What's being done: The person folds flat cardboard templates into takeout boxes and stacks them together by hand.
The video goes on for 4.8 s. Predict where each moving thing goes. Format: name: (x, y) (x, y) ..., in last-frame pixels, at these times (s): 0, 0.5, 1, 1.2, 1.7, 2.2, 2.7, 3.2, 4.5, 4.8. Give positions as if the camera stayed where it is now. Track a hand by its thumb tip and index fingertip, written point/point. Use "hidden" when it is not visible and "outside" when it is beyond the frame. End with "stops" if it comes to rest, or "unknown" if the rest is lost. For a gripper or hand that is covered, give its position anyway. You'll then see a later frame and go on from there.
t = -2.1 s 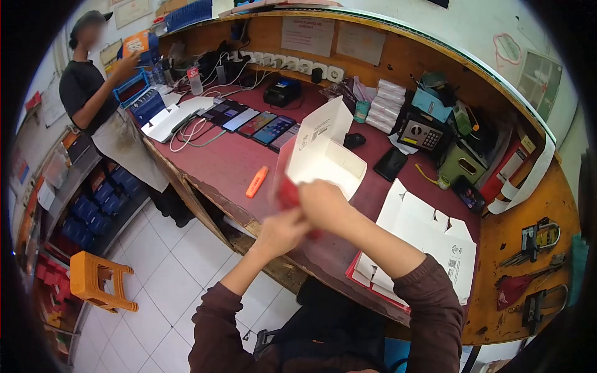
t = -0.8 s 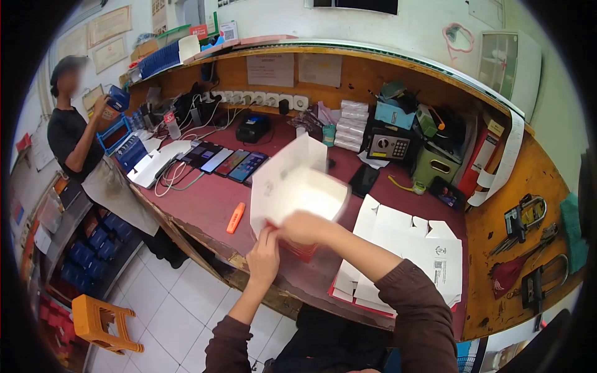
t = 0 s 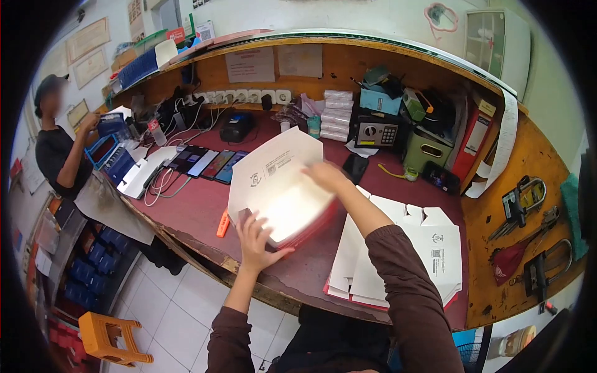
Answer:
red and white cardboard takeout box: (410, 247) (410, 247) (410, 247) (410, 247) (410, 247) (410, 247) (399, 252) (408, 191) (390, 223) (423, 235)
left hand: (288, 242)/(271, 235) (289, 241)/(267, 234) (294, 243)/(272, 234) (288, 243)/(267, 229) (289, 247)/(276, 246) (325, 264)/(307, 252) (384, 306)/(389, 288) (383, 241)/(396, 236) (401, 315)/(403, 282) (385, 290)/(390, 268)
right hand: (303, 172)/(311, 174) (304, 174)/(312, 178) (304, 175)/(313, 177) (303, 176)/(312, 179) (303, 171)/(313, 177) (351, 158)/(343, 166) (406, 326)/(401, 315) (385, 300)/(373, 295) (454, 302)/(448, 297) (454, 314)/(464, 291)

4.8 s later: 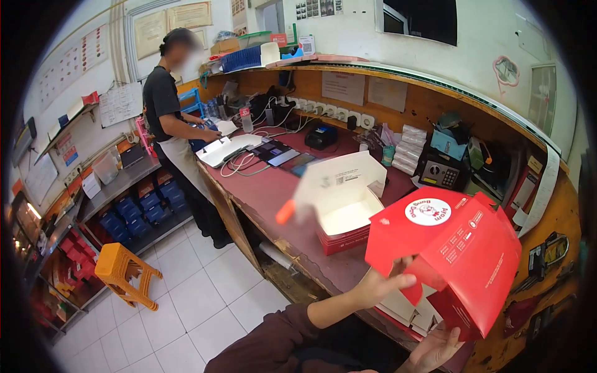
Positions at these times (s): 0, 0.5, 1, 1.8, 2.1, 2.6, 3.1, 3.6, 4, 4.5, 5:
red and white cardboard takeout box: (450, 256) (431, 264) (449, 267) (427, 270) (434, 301) (423, 261) (423, 261) (429, 281) (426, 263) (419, 257) (340, 188)
left hand: (404, 272)/(413, 260) (413, 295)/(414, 279) (421, 284)/(421, 260) (380, 288)/(407, 288) (385, 282)/(412, 309) (405, 276)/(408, 241) (410, 296)/(418, 275) (397, 283)/(392, 288) (399, 271)/(398, 282) (382, 267)/(379, 251) (313, 232)/(315, 225)
right hand: (454, 329)/(470, 313) (421, 320)/(443, 303) (425, 307)/(443, 289) (453, 320)/(454, 303) (435, 335)/(451, 311) (468, 322)/(450, 309) (445, 297)/(441, 291) (431, 297)/(446, 284) (419, 288)/(426, 274) (375, 279)/(382, 268) (329, 229)/(338, 226)

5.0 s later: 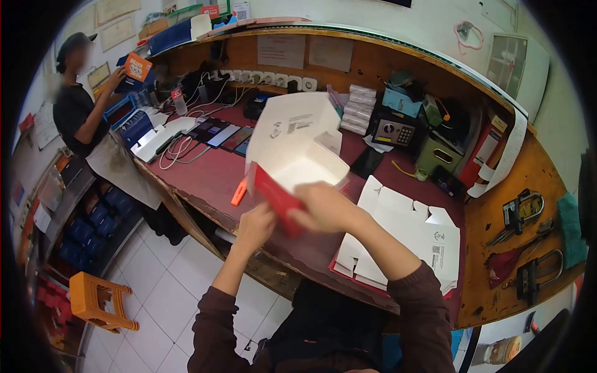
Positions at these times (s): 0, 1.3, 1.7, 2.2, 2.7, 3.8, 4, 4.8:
red and white cardboard takeout box: (298, 163) (308, 165) (312, 160) (310, 169) (310, 167) (303, 166) stops
left hand: (274, 216)/(275, 208) (275, 211)/(280, 202) (280, 210)/(282, 198) (315, 220)/(301, 191) (319, 217)/(304, 206) (378, 267)/(381, 250) (383, 288)/(390, 269) (393, 272)/(387, 264)
right hand: (296, 213)/(305, 208) (288, 196)/(291, 195) (285, 192)/(287, 193) (327, 147)/(337, 149) (329, 151)/(340, 159) (350, 162)/(343, 164) (369, 163)/(361, 158) (383, 358)/(332, 368)

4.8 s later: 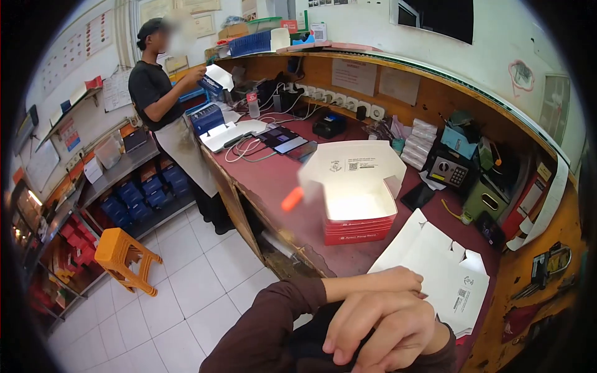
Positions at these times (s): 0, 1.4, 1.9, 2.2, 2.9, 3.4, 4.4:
red and white cardboard takeout box: (431, 272) (445, 243) (459, 259) (482, 283) (491, 282) (447, 301) (447, 279)
left hand: (414, 301)/(411, 293) (434, 291)/(438, 264) (413, 239)/(450, 246) (438, 298)/(447, 275) (424, 257)/(441, 261) (402, 252)/(421, 258) (413, 305)/(429, 316)
right hand: (369, 340)/(324, 346) (464, 308)/(473, 316) (465, 316)/(485, 304) (441, 323)/(466, 306) (419, 303)/(436, 293) (430, 325)/(445, 309) (470, 334)/(475, 314)

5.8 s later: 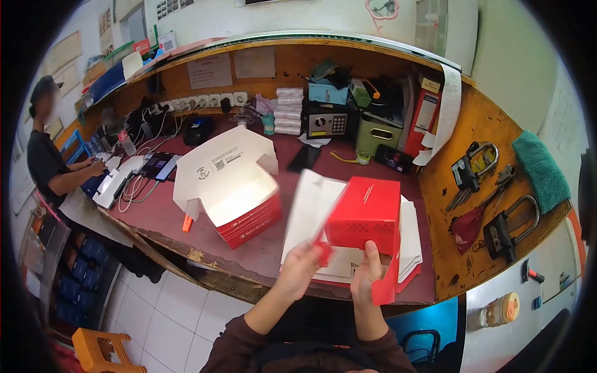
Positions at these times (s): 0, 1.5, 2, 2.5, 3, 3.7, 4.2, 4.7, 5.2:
red and white cardboard takeout box: (364, 224) (269, 162) (224, 176) (225, 176) (232, 169) (227, 178) (236, 177) stops
left hand: (318, 248)/(324, 243) (201, 228)/(206, 218) (217, 234)/(219, 229) (217, 233)/(219, 229) (219, 233)/(222, 226) (220, 221)/(203, 205) (234, 213)/(212, 210) (231, 217)/(212, 214) (231, 220)/(209, 209)
right hand: (369, 242)/(385, 227) (257, 232)/(259, 222) (224, 225)/(236, 216) (229, 222)/(234, 218) (217, 211)/(221, 210) (238, 161)/(254, 156) (260, 158)/(265, 159) stops

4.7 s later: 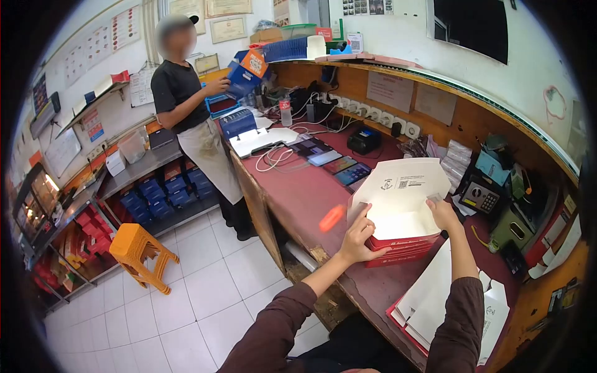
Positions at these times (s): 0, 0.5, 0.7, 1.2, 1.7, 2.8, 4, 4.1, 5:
red and white cardboard takeout box: (438, 303) (438, 303) (438, 303) (438, 303) (457, 302) (455, 283) (477, 307) (474, 300) (499, 324)
left hand: (387, 246)/(373, 234) (383, 247)/(372, 227) (388, 247)/(376, 231) (393, 257)/(387, 242) (423, 341)/(437, 328) (452, 342)/(467, 326) (466, 319)/(466, 302) (465, 321)/(465, 298) (461, 300)/(472, 303)
right hand: (427, 200)/(433, 207) (427, 200)/(434, 210) (428, 201)/(434, 207) (447, 196)/(444, 206) (445, 337)/(438, 336) (498, 368)/(498, 354) (475, 353)/(496, 337) (475, 349)/(493, 332) (441, 339)/(460, 332)

